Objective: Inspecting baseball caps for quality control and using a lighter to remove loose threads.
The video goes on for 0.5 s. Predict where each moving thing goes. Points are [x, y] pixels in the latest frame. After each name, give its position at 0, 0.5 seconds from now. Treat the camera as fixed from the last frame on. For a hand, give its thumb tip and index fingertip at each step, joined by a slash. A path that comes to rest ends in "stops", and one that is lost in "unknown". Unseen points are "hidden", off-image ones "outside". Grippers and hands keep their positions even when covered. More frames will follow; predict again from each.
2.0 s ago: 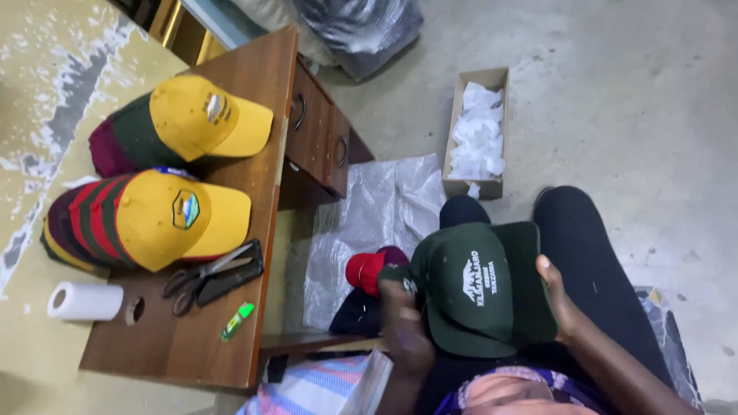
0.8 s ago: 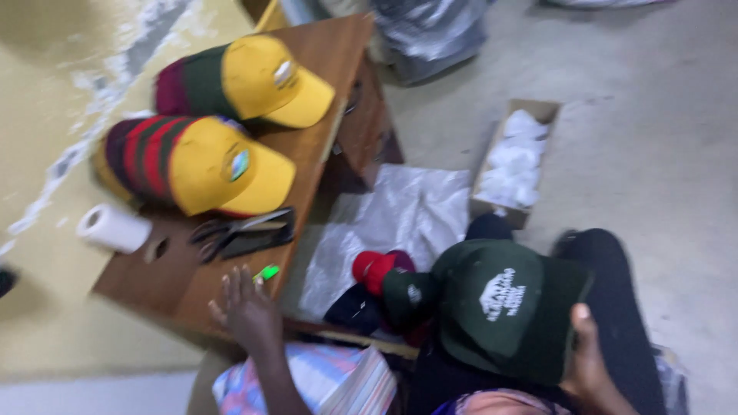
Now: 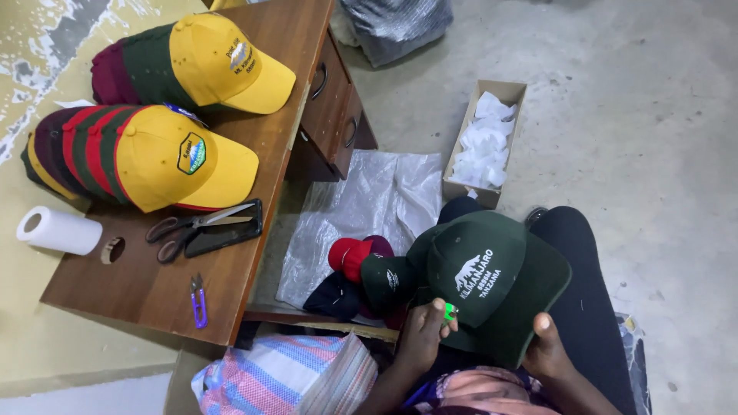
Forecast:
green lighter: [449, 314] [432, 313]
left hand: [439, 301]/[453, 328] [430, 295]/[439, 321]
right hand: [541, 322]/[510, 295] [528, 359]/[499, 315]

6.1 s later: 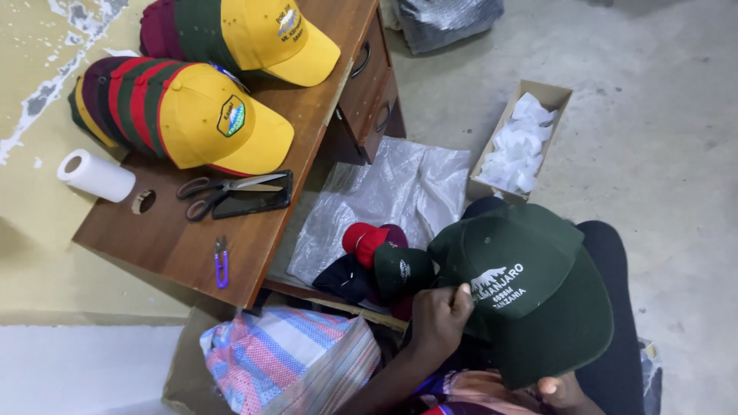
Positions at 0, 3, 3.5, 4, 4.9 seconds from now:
dark green Kilimanjaro cap: hidden hidden hidden [537, 273] [351, 269]
green lighter: [467, 297] [470, 295] [476, 291] [508, 352] [468, 216]
left hand: [464, 290]/[455, 315] [462, 286]/[462, 316] [469, 291]/[462, 318] [518, 382]/[508, 334] [474, 222]/[467, 211]

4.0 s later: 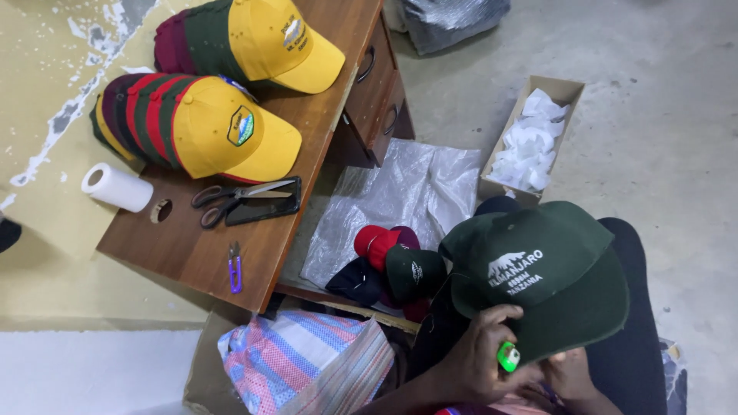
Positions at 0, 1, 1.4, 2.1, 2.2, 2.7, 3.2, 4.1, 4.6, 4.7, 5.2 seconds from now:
dark green Kilimanjaro cap: [536, 277] [353, 274] stops
dark green Kilimanjaro cap: hidden [510, 271] [482, 311] [490, 316] [489, 314] [497, 315] [505, 312] [507, 309] stops
green lighter: [507, 356] [467, 219] [450, 247] [272, 243] [267, 241] [272, 252] stops
purple thread snips: [235, 269] [235, 269] [235, 269] [235, 269] [235, 269] [240, 257] [455, 282] [468, 298] [469, 299] [469, 299] [476, 296]
left hand: [520, 387]/[509, 339] [477, 225]/[470, 214] [460, 254]/[447, 258] [280, 250]/[261, 238] [274, 250]/[253, 238] [237, 272]/[235, 269] [464, 299]/[475, 275] [477, 303]/[477, 281] stops

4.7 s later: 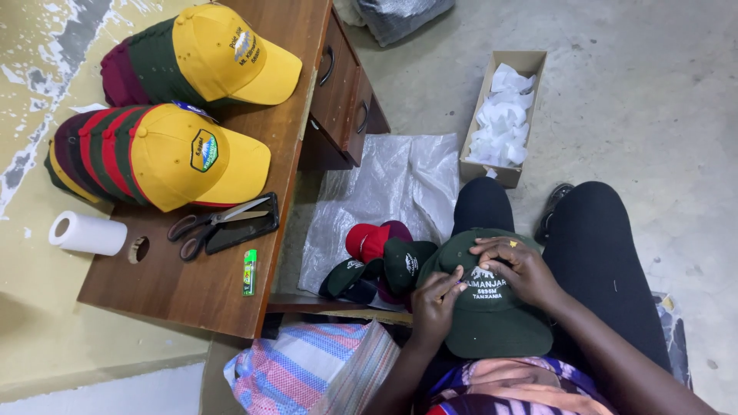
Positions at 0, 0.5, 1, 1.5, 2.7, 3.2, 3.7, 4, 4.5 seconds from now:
purple thread snips: [447, 293] [454, 289] [454, 291] [455, 292] [457, 292] [461, 286] [465, 280] [467, 277] [461, 282]
right hand: [485, 269]/[480, 263] [485, 268]/[479, 259] [486, 269]/[481, 261] [486, 269]/[480, 259] [487, 268]/[481, 259] [485, 268]/[480, 259] [497, 253]/[494, 257] stops

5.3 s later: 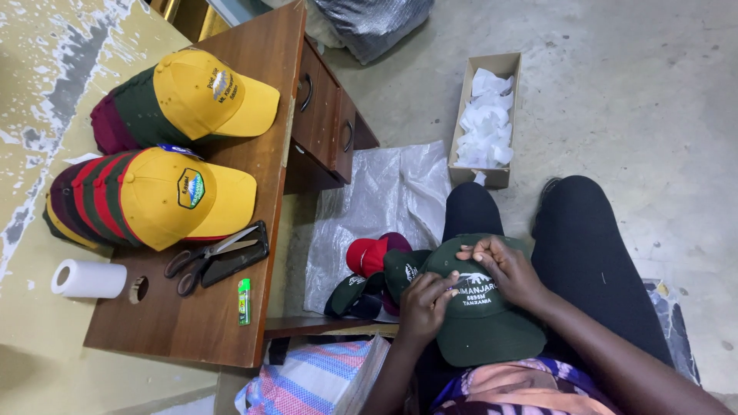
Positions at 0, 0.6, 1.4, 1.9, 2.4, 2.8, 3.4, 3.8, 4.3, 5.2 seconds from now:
dark green Kilimanjaro cap: [484, 300] [486, 302] [485, 301] [485, 299] [483, 299] [481, 298] [428, 246] [477, 264] [486, 274] [475, 283]
purple thread snips: [444, 292] [431, 299] [444, 300] [439, 302] [444, 299] [448, 331] [469, 331] [485, 331] [415, 286] [455, 315]
left hand: [450, 294]/[457, 277] [447, 301]/[444, 277] [456, 304]/[456, 287] [451, 304]/[448, 285] [451, 301]/[453, 287] [473, 357]/[473, 313] [431, 302]/[426, 286] [514, 326]/[513, 306] [432, 284]/[423, 256] [464, 320]/[463, 291]
right hand: [477, 256]/[477, 259] [473, 288]/[467, 279] [471, 286]/[471, 284] [476, 302]/[470, 288] [472, 290]/[471, 288] [492, 257]/[485, 267] [539, 242]/[523, 252] [536, 311]/[503, 285] [536, 285]/[517, 275] [534, 257]/[501, 247]

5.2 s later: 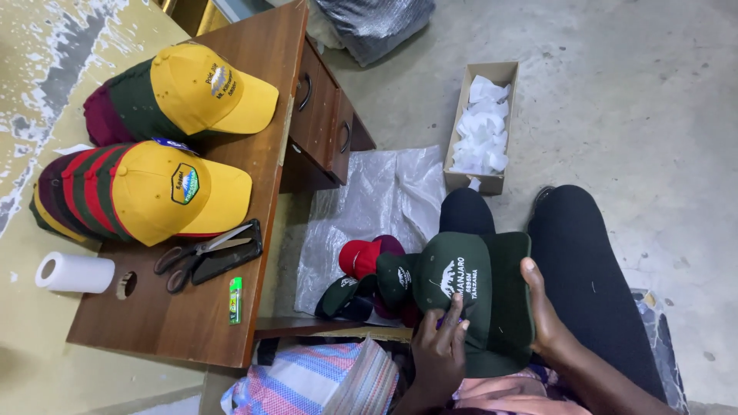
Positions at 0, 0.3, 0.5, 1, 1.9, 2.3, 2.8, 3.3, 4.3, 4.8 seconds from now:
purple thread snips: [452, 319] [452, 319] [456, 317] [449, 317] [439, 302] [446, 308] [445, 312] stops
right hand: [533, 264]/[499, 253] [530, 266]/[501, 257] [529, 268]/[496, 256] [537, 268]/[505, 258] [515, 296]/[494, 291] [521, 287]/[482, 282] [514, 283]/[479, 275] [514, 282]/[480, 273] [516, 296]/[490, 270] [516, 299]/[493, 273]

